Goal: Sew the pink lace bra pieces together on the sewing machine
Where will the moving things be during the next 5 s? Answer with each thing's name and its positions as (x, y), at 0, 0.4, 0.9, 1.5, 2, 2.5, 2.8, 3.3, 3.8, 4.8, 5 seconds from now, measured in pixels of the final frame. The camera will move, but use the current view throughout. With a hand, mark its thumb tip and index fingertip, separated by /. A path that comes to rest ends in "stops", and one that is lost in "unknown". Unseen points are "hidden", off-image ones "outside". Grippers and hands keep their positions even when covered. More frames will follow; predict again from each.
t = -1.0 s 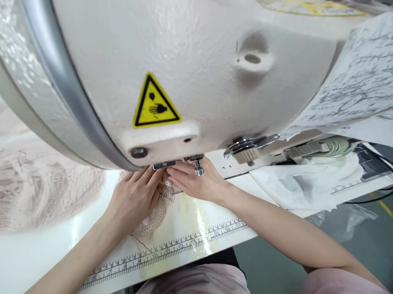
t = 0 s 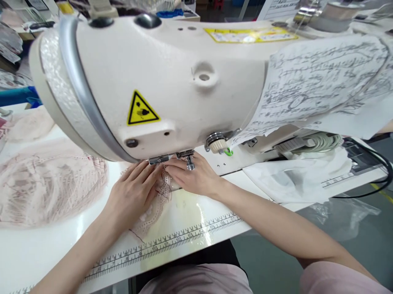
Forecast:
pink lace bra piece: (155, 204) (144, 193) (147, 184) (157, 179) (153, 190) (149, 190) (150, 190) (154, 189) (156, 186) stops
left hand: (157, 182)/(164, 164) (135, 238)/(148, 230) (135, 210)/(140, 196) (146, 186)/(157, 182) (146, 186)/(164, 170) (145, 187)/(160, 169) (143, 185)/(159, 168) (147, 185)/(161, 167) (148, 184)/(161, 166) (151, 184)/(164, 168) (145, 186)/(161, 170)
right hand: (174, 169)/(167, 169) (179, 176)/(168, 182) (168, 187)/(168, 188) (174, 174)/(170, 184) (166, 184)/(163, 186) (161, 186)/(158, 188) (163, 184)/(160, 186) (167, 178)/(164, 182) (173, 171)/(167, 176) (177, 166)/(171, 171) (175, 168)/(167, 173)

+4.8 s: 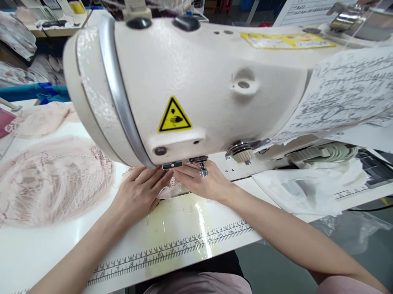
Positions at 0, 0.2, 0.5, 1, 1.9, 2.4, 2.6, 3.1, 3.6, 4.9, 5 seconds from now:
pink lace bra piece: (170, 187) (167, 187) (162, 187) (161, 186) (164, 181) (167, 181) (169, 180) (171, 178) (164, 177) (162, 191) (161, 191)
left hand: (159, 187)/(172, 172) (153, 189)/(170, 173) (146, 189)/(167, 172) (148, 187)/(165, 171) (159, 188)/(164, 169) (161, 187)/(168, 171) (162, 185)/(167, 171) (160, 185)/(172, 177) (156, 183)/(166, 177) (163, 197)/(170, 173) (163, 197)/(170, 174)
right hand: (186, 170)/(179, 175) (184, 173)/(175, 176) (177, 179)/(171, 182) (173, 180)/(173, 186) (179, 175)/(176, 179) (184, 172)/(176, 171) (189, 172)/(174, 170) (188, 171)/(175, 169) (183, 172)/(174, 173) (168, 200)/(168, 201) (168, 199)/(168, 200)

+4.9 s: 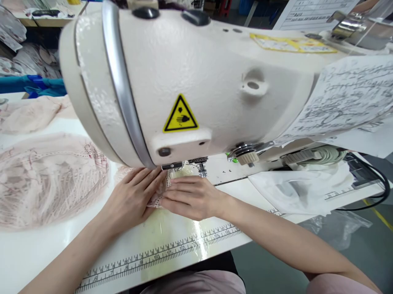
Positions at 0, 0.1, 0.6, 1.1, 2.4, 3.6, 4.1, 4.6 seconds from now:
pink lace bra piece: (160, 192) (159, 192) (157, 193) (157, 192) (163, 184) (161, 178) (162, 175) (147, 170)
left hand: (160, 197)/(167, 173) (160, 198)/(168, 174) (156, 197)/(168, 176) (156, 194)/(168, 173) (162, 190)/(171, 171) (154, 182)/(162, 177) (153, 182)/(162, 173) (159, 184)/(168, 171)
right hand: (166, 201)/(166, 202) (166, 200)/(166, 201) (165, 202)/(164, 202) (166, 201)/(164, 202) (180, 175)/(175, 179) (177, 176)/(168, 181) (181, 171)/(171, 173) (180, 171)/(168, 166)

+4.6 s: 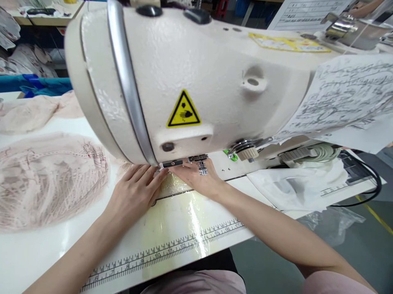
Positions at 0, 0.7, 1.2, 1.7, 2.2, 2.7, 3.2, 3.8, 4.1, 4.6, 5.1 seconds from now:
pink lace bra piece: (147, 169) (141, 166) (144, 166) (143, 165) (143, 166) (113, 162) (96, 124) (51, 86) stops
pink lace bra piece: (50, 181) (50, 181) (50, 181) (50, 181) (50, 181) (50, 181) (50, 181) (37, 179) (38, 178) (100, 194) (150, 207)
left hand: (159, 182)/(168, 169) (161, 179)/(161, 168) (160, 180)/(166, 166) (161, 179)/(161, 165) (160, 179)/(163, 163) (154, 170)/(156, 165) (99, 155)/(106, 156) (72, 179)/(77, 182) (40, 184)/(40, 184) unknown
right hand: (180, 170)/(168, 165) (171, 177)/(169, 167) (170, 179)/(167, 168) (171, 178)/(166, 165) (174, 175)/(168, 167) (176, 167)/(174, 163) (177, 170)/(173, 166) (179, 168)/(175, 166) (180, 167)/(176, 165) (180, 166)/(177, 165) (187, 157)/(181, 160)

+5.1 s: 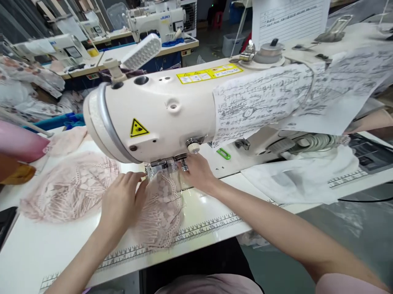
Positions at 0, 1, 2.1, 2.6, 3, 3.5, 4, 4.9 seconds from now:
pink lace bra piece: (158, 208) (163, 213) (160, 209) (151, 199) (153, 191) (153, 185) (155, 188) (157, 186)
left hand: (149, 180)/(147, 179) (165, 187)/(169, 170) (166, 187)/(168, 170) unknown

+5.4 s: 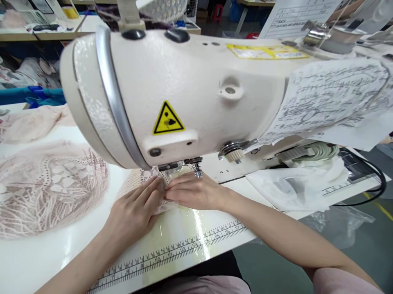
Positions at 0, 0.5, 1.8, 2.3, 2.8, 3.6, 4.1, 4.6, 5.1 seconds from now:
left hand: (163, 203)/(165, 188) (163, 201)/(166, 187) (152, 194)/(159, 191) (144, 190)/(157, 184) (153, 191)/(159, 176) (160, 190)/(166, 175) (155, 191)/(170, 179) (150, 188)/(161, 181) (146, 192)/(163, 176)
right hand: (172, 196)/(168, 197) (174, 191)/(170, 192) (169, 187)/(168, 193) (169, 183)/(165, 188) (173, 179)/(166, 184) (175, 173)/(168, 174) (178, 172)/(170, 174) (172, 177)/(167, 181) (169, 184)/(167, 190)

